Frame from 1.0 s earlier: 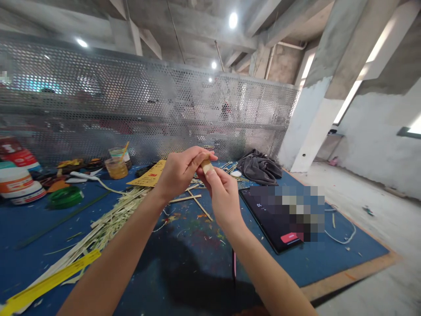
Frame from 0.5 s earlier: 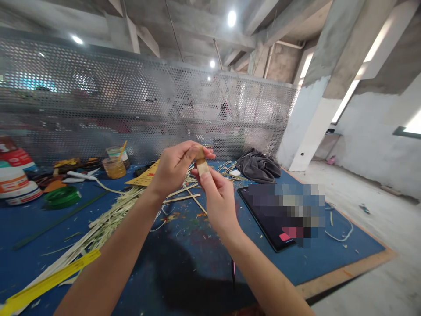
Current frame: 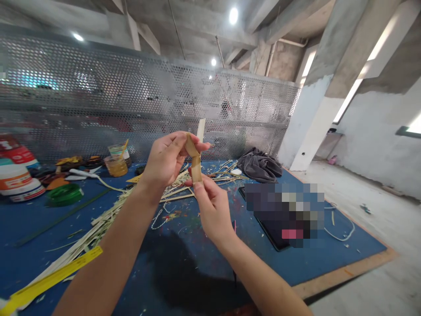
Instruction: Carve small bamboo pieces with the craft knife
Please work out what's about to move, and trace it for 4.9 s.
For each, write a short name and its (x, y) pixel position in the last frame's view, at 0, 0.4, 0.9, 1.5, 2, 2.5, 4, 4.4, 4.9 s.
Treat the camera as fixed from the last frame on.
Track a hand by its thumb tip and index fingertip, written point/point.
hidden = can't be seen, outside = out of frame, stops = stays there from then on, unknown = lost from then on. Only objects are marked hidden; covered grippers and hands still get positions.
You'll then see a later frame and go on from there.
flat bamboo strip: (195, 158) (206, 142) (183, 130) (180, 139) (194, 147) (195, 153) (205, 178) (203, 179) (207, 181)
left hand: (189, 132)/(197, 141) (186, 144)/(200, 156) (209, 150)/(203, 155) (204, 151)/(202, 156) (203, 170)/(201, 170) (208, 165)/(202, 169) (206, 181)/(200, 185) (214, 183)/(207, 188) (216, 185)/(209, 192)
right hand: (195, 183)/(182, 184) (211, 182)/(199, 184) (209, 162)/(204, 163) (201, 158)/(201, 163) (204, 166)/(202, 168) (204, 168)/(202, 170) (208, 182)/(207, 182) (212, 177)/(214, 182) (218, 177)/(222, 180)

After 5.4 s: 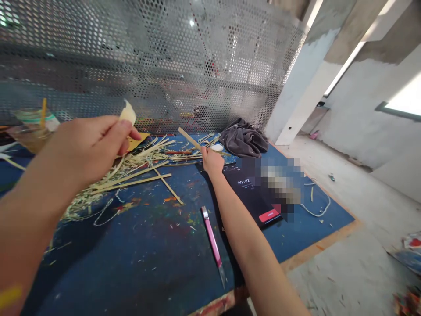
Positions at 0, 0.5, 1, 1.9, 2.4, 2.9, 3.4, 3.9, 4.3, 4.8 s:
flat bamboo strip: (193, 142) (184, 137) (128, 134) (113, 128) (114, 132) (138, 133) (132, 126) (136, 126) (134, 126) (142, 134)
right hand: (200, 155)/(205, 153) (180, 153)/(180, 152) (138, 164)/(139, 165) (116, 166)/(134, 166) (130, 153)/(138, 161) (146, 147)/(151, 158) (153, 149)/(153, 154) (154, 152)/(151, 155) (153, 159)/(149, 156) (147, 164)/(143, 152)

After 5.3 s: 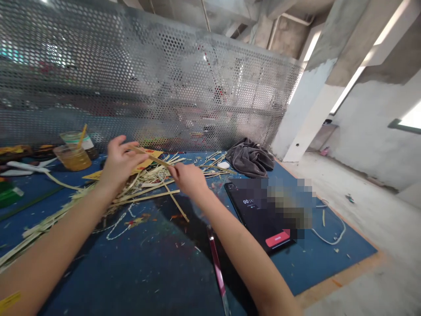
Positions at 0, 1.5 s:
flat bamboo strip: (157, 160) (166, 154)
left hand: (152, 157)/(137, 139) (152, 161)/(149, 164)
right hand: (170, 168)/(176, 174) (164, 155)/(186, 158)

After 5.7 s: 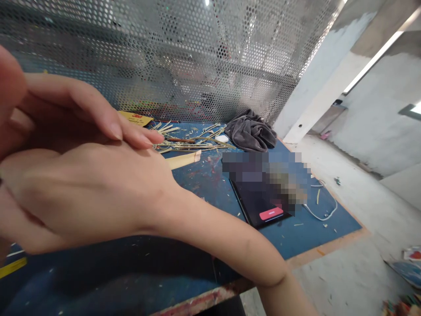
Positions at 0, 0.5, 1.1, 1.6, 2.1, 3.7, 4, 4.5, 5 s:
flat bamboo strip: hidden hidden (228, 110) (222, 131) (152, 147) (127, 171) (135, 173) (135, 165) (84, 132)

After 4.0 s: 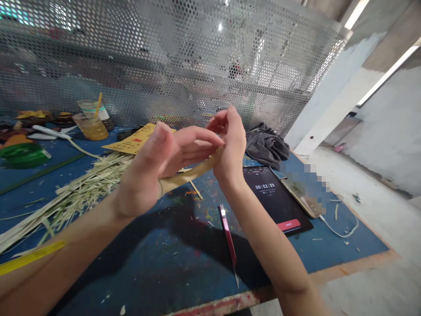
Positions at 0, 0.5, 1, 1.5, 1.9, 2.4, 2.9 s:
flat bamboo strip: (191, 175) (191, 169) (164, 144) (175, 139) (174, 125) (173, 124) (166, 142)
left hand: (166, 112)/(225, 144) (150, 98)/(215, 137) (91, 66)/(168, 101) (139, 88)/(175, 91) (144, 150)/(176, 84) (153, 163)/(169, 80) (171, 132)/(164, 106)
right hand: (224, 108)/(205, 115) (231, 110)/(229, 117) (123, 180)/(164, 91) (144, 162)/(162, 96) (148, 158)/(169, 96) (146, 172)/(174, 78) (161, 135)/(172, 108)

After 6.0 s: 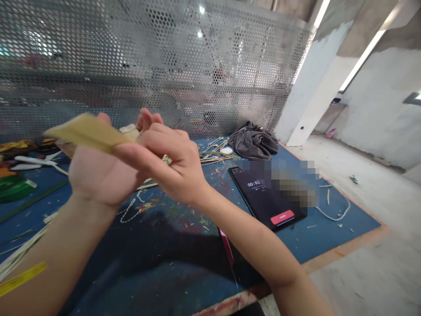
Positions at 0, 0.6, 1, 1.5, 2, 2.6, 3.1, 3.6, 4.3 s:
flat bamboo strip: (109, 139) (123, 145) (118, 146) (114, 137) (142, 145) (137, 146) (144, 136) (141, 153) (160, 134)
left hand: (109, 110)/(135, 116) (116, 124)/(145, 126) (113, 129)/(143, 127) (141, 130)/(150, 132) (100, 158)/(143, 110) (132, 129)/(137, 134) (113, 159)/(135, 104) (144, 135)/(142, 134) (168, 166)/(170, 150)
right hand: (115, 146)/(115, 173) (127, 143)/(143, 169) (124, 145)/(143, 172) (119, 153)/(136, 156) (119, 167)/(133, 153) (134, 155)/(151, 171) (133, 148)/(133, 138) (131, 175)/(136, 158) (142, 153)/(154, 149)

